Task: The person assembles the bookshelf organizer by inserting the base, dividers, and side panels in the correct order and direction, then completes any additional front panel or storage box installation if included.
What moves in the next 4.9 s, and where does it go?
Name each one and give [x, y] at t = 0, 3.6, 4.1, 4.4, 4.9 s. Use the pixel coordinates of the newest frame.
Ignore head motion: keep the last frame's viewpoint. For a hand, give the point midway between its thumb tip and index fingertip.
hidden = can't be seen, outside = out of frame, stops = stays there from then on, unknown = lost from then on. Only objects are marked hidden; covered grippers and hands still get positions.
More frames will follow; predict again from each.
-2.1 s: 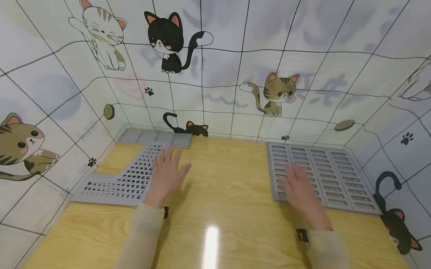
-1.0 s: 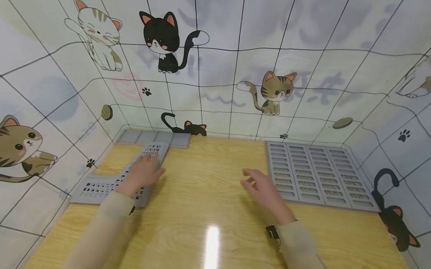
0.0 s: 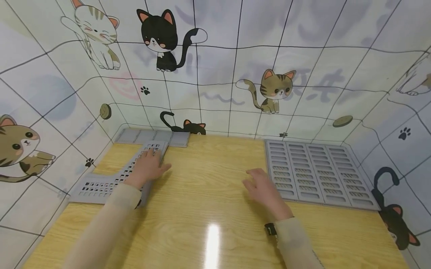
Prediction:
gray slotted base panel: [318, 173] [284, 170] [266, 169] [260, 170] [260, 186]
left hand: [167, 158] [237, 162] [216, 158] [210, 156] [207, 155]

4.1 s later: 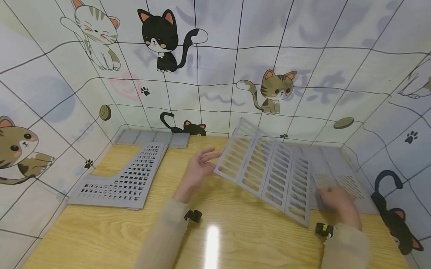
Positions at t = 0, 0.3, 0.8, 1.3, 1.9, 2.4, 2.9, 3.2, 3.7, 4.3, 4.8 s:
gray slotted base panel: [268, 170] [262, 170] [262, 187] [252, 177] [247, 178] [249, 186] [249, 181] [248, 183] [248, 187] stops
left hand: [217, 158] [211, 156] [207, 156] [213, 153] [216, 159] [220, 167] [223, 167] [222, 167] [201, 162] [156, 161] [142, 165]
right hand: [328, 189] [331, 189] [312, 176] [299, 179] [286, 185] [287, 195] [282, 191] [282, 193] [285, 190] [285, 199] [286, 201]

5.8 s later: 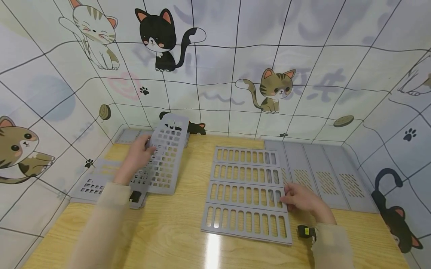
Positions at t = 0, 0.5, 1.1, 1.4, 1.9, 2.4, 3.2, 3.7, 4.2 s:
gray slotted base panel: [246, 188] [246, 188] [246, 199] stops
gray L-shaped lattice divider: [156, 162] [181, 154] [187, 144] [191, 141] [193, 138] stops
left hand: [157, 141] [179, 138] [188, 134] [189, 131] [192, 127] [191, 125] [194, 133] [185, 137] [182, 139]
right hand: [285, 199] [284, 200] [287, 211] [288, 212] [288, 211] [288, 212] [288, 202] [280, 175] [278, 174]

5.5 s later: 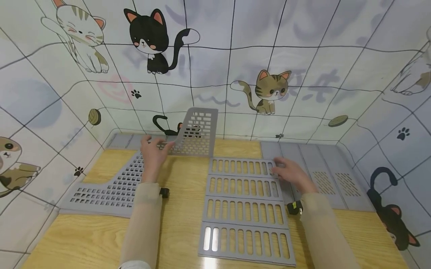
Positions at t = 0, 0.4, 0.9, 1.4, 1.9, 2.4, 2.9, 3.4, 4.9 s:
gray L-shaped lattice divider: [191, 139] [194, 140] [198, 141] [208, 140] [206, 138] [219, 138] [227, 138] [235, 138] [255, 135]
left hand: [171, 142] [174, 142] [178, 143] [185, 143] [185, 142] [189, 139] [189, 140] [197, 145] [187, 150]

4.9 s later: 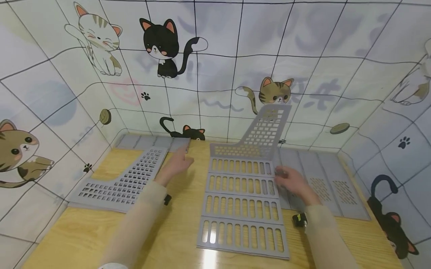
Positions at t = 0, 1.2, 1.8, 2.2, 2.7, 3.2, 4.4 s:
gray L-shaped lattice divider: [130, 186] [131, 178] [165, 159] [186, 149] [187, 150] [190, 151] [198, 151]
left hand: [192, 151] [138, 163] [168, 146] [183, 140] [185, 142] [189, 143] [168, 152]
right hand: [278, 173] [278, 184] [278, 184] [279, 184] [279, 184] [278, 184] [276, 182]

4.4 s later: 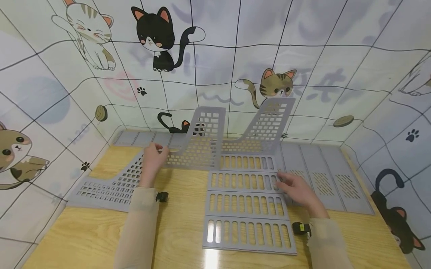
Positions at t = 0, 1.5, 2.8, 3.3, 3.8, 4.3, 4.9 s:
gray slotted base panel: [246, 196] [238, 195] [240, 192] stops
gray L-shaped lattice divider: [197, 147] [254, 151] [258, 149] stops
gray L-shaped lattice divider: [127, 185] [127, 185] [128, 187] [131, 177] [158, 158] [183, 160] [180, 162]
left hand: [167, 149] [214, 154] [137, 171] [135, 158] [161, 145] [182, 148] [183, 153]

